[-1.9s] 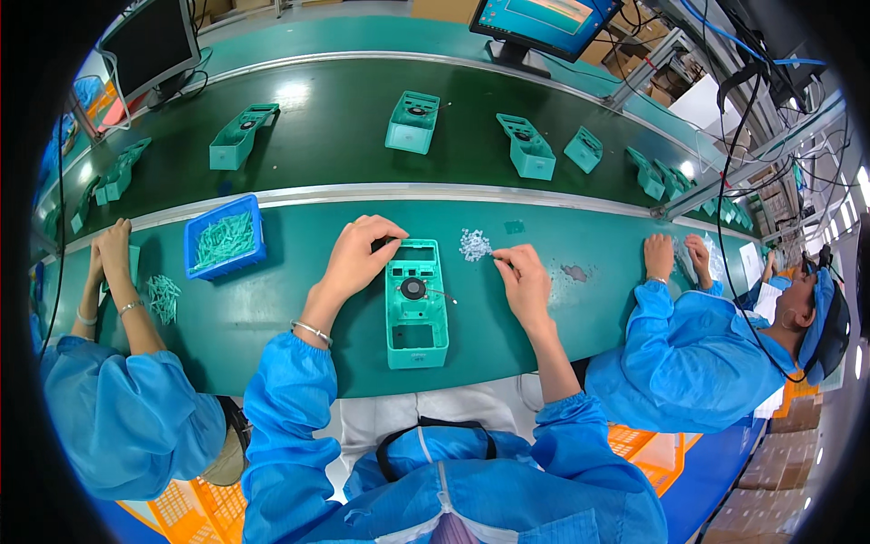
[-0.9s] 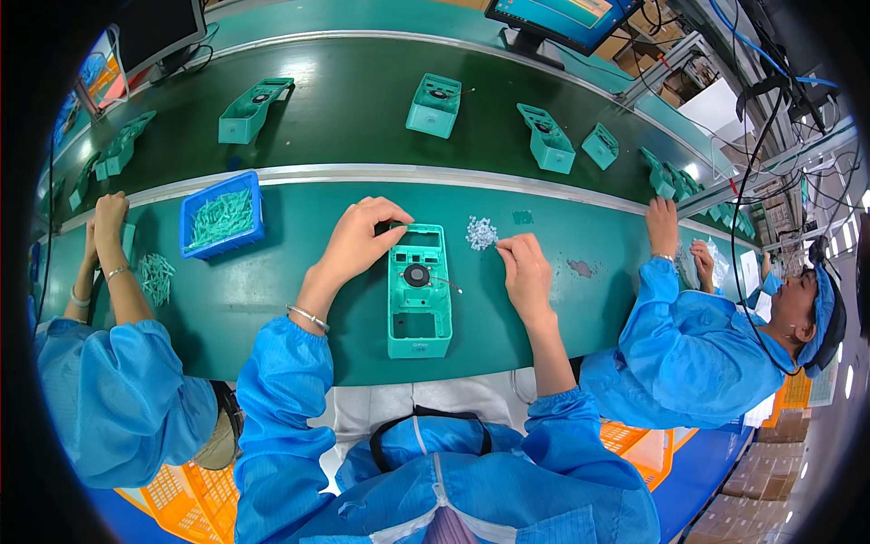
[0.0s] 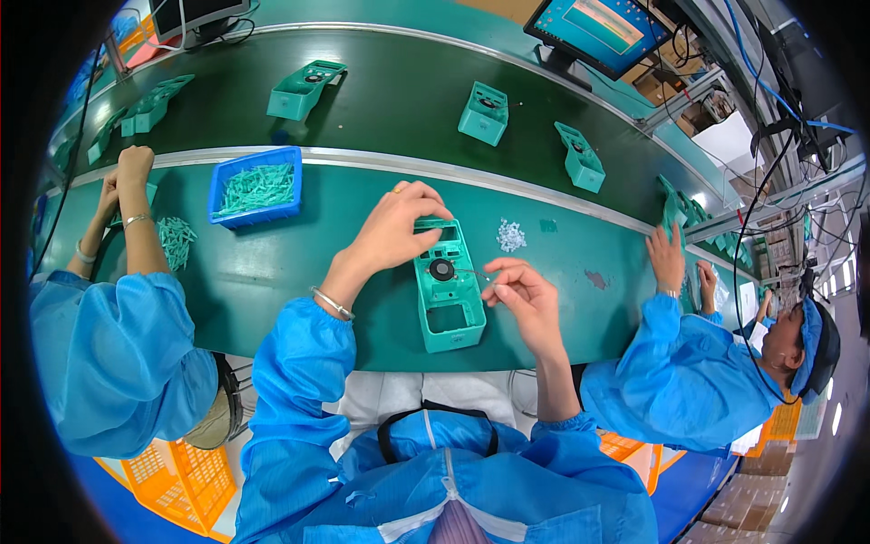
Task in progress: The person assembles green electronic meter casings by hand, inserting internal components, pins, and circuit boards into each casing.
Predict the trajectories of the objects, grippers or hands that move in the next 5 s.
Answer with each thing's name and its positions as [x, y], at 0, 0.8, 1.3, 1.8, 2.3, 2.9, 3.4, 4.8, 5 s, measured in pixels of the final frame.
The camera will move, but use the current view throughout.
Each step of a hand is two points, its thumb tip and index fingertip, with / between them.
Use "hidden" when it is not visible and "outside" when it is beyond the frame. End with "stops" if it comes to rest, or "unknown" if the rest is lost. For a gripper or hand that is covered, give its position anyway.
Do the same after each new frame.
green meter casing with black buzzer: [447, 284] [446, 301] [439, 307] [444, 311] [445, 310] [448, 307] [447, 307] [454, 305] [454, 304]
left hand: [433, 234]/[443, 219] [455, 269]/[454, 264] [450, 270]/[447, 265] [453, 274]/[445, 272] stops
right hand: [499, 287]/[495, 284] [477, 259]/[475, 254] [470, 290]/[469, 285] [469, 286]/[468, 281] [476, 292]/[469, 280] [478, 293]/[469, 278] [477, 296]/[471, 284] [475, 281]/[472, 274] [474, 280]/[469, 273]

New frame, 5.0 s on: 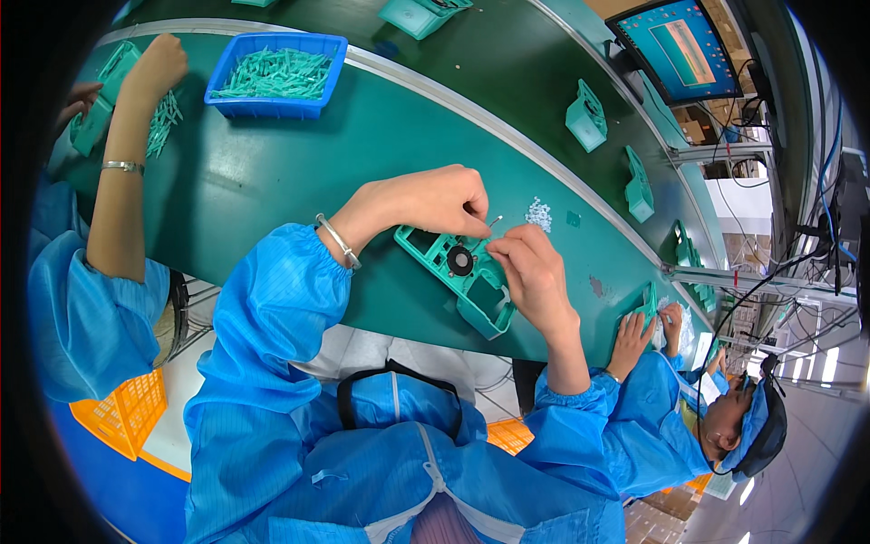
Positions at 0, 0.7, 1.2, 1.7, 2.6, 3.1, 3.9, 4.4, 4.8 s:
green meter casing with black buzzer: [459, 272] [461, 272] [460, 272] [459, 273] [450, 272] [459, 257] [458, 256] [459, 251] [464, 250]
left hand: [479, 237]/[466, 232] [484, 233]/[470, 230] [485, 235]/[471, 232] [484, 238]/[471, 234] [478, 237]/[467, 232] [479, 225]/[476, 217] [471, 221]/[473, 210] [433, 208]/[450, 186] [458, 185]/[468, 173]
right hand: [495, 255]/[494, 247] [505, 267]/[495, 244] [503, 266]/[496, 249] [500, 265]/[498, 252] [496, 275]/[492, 254] [555, 228]/[556, 223] [554, 228]/[557, 223] [563, 228]/[565, 226] [496, 261]/[498, 256]

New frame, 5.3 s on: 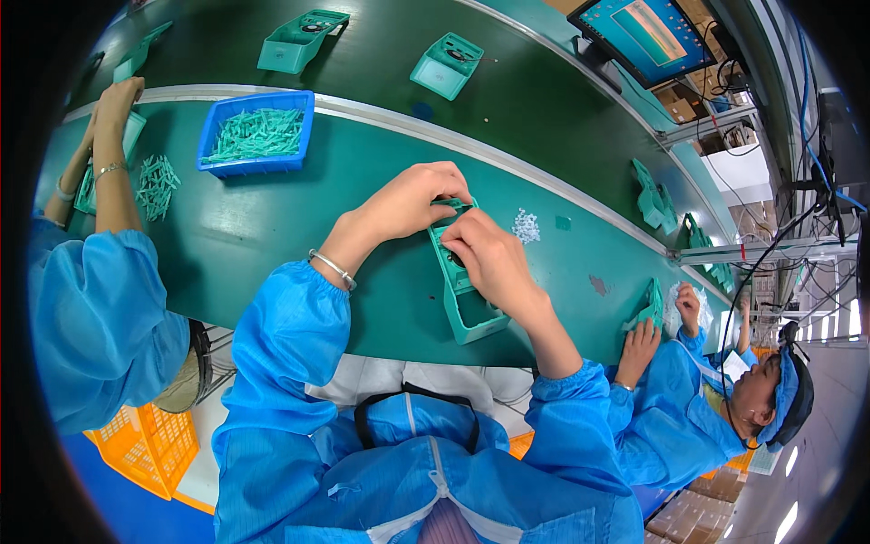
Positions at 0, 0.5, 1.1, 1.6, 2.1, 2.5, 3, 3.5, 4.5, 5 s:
green meter casing with black buzzer: [466, 273] [464, 272] [468, 269] [471, 263] [569, 134] [559, 134] stops
green meter casing with black buzzer: [300, 41] [300, 41] [300, 41] [300, 41] [300, 41] [300, 41] [300, 41] [300, 41] [409, 178] [447, 228]
left hand: [448, 215]/[465, 202] [448, 215]/[463, 204] [452, 214]/[464, 205] [461, 206]/[469, 198] [448, 177]/[452, 171] [434, 176]/[437, 171] [417, 173]/[423, 167] [368, 117]/[388, 73] [403, 228]/[400, 210] [447, 285]/[443, 262]
right hand: [450, 243]/[451, 240] [453, 246]/[448, 242] [493, 264]/[482, 237] [484, 340]/[490, 311] [561, 171]/[574, 148] [495, 197]/[504, 168] [388, 272]/[393, 263] [391, 257]/[391, 250] [519, 213]/[522, 214] [509, 207]/[514, 208]

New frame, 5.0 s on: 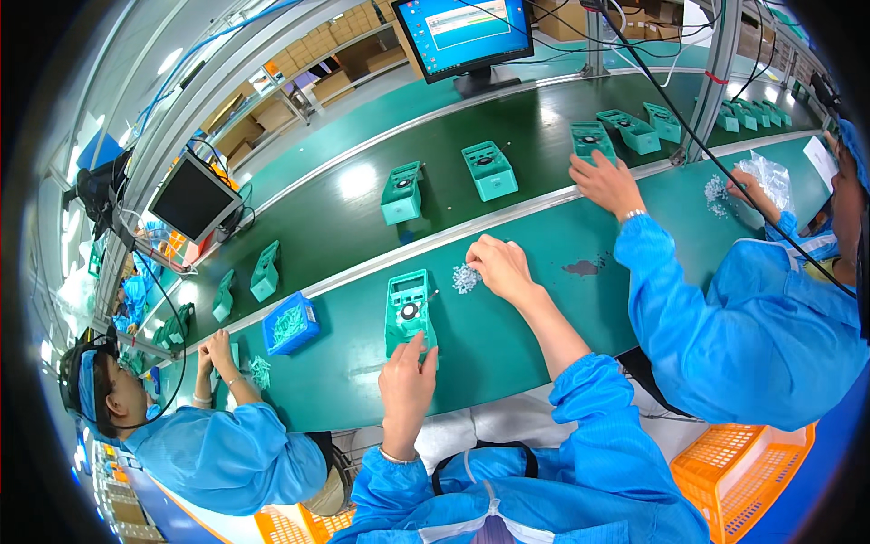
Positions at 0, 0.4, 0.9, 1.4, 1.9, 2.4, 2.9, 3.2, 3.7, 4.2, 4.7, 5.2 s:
green meter casing with black buzzer: [409, 316] [412, 323] [414, 329] [420, 333] [419, 330] [416, 336] [425, 332] [431, 333] [435, 331] stops
left hand: [432, 352]/[421, 338] [394, 324]/[388, 310] [401, 291]/[401, 276] [397, 298]/[394, 287] [392, 297]/[391, 288] [390, 302]/[386, 288] [394, 301]/[402, 291] [398, 299]/[406, 294] [400, 296]/[411, 291] [400, 296]/[410, 290] [405, 298]/[415, 289] [423, 289]/[422, 275]
right hand: [472, 264]/[474, 263] [491, 260]/[487, 257] [499, 268]/[496, 265] [500, 263]/[502, 261] [500, 264]/[501, 263] [500, 264]/[500, 263] [466, 311]/[467, 307] [447, 316]/[447, 314] [450, 316]/[447, 314] [454, 321]/[443, 315] [499, 287]/[492, 280] [496, 263]/[492, 260]

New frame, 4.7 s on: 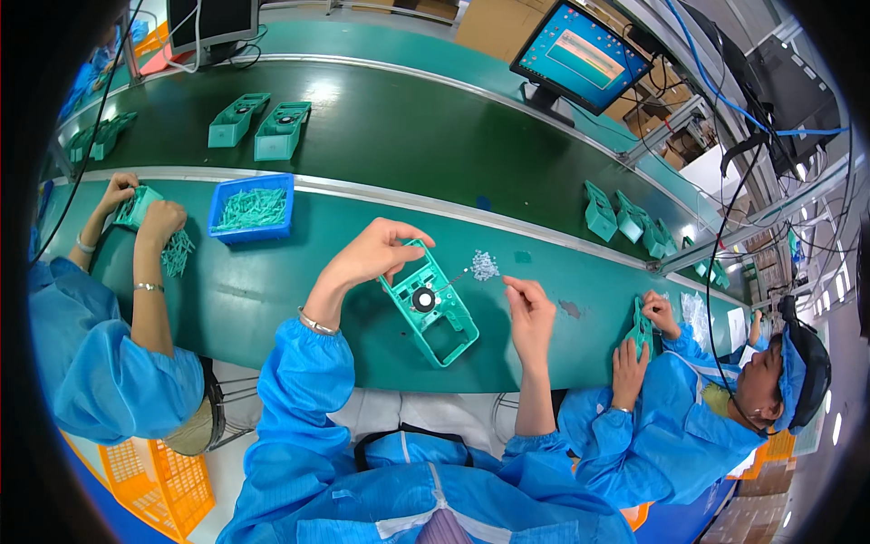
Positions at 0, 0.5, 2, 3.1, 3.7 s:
left hand: [420, 255]/[429, 251] [430, 254]/[432, 239] [408, 250]/[409, 245] stops
right hand: [506, 292]/[503, 282] [500, 266]/[498, 262] [412, 275]/[413, 275] [415, 297]/[415, 294] [451, 320]/[449, 296]

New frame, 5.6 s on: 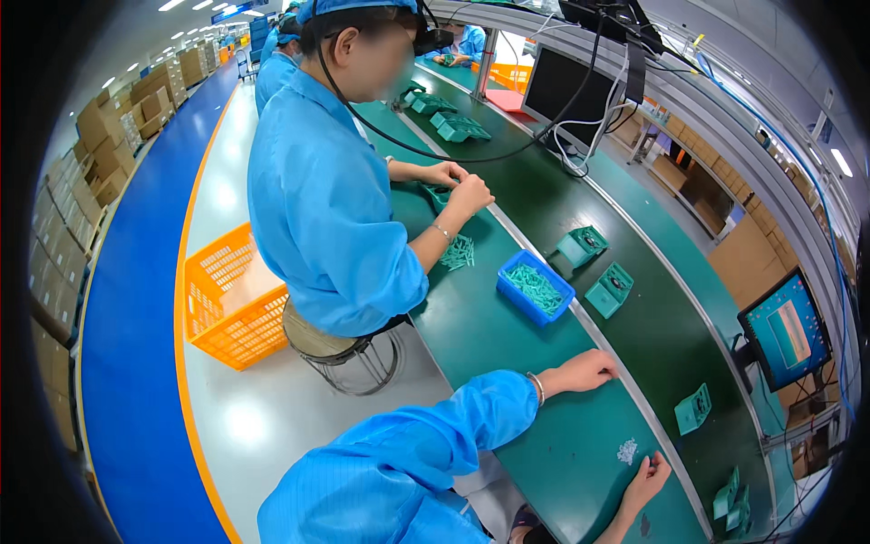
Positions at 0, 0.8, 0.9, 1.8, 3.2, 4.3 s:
left hand: [609, 378]/[614, 377] [622, 405]/[627, 400] [623, 406]/[626, 403] [618, 409]/[619, 408] stops
right hand: [648, 461]/[657, 454] [639, 462]/[647, 454] [638, 464]/[646, 456] [633, 465]/[642, 456] [632, 464]/[643, 456] [636, 472]/[639, 472]

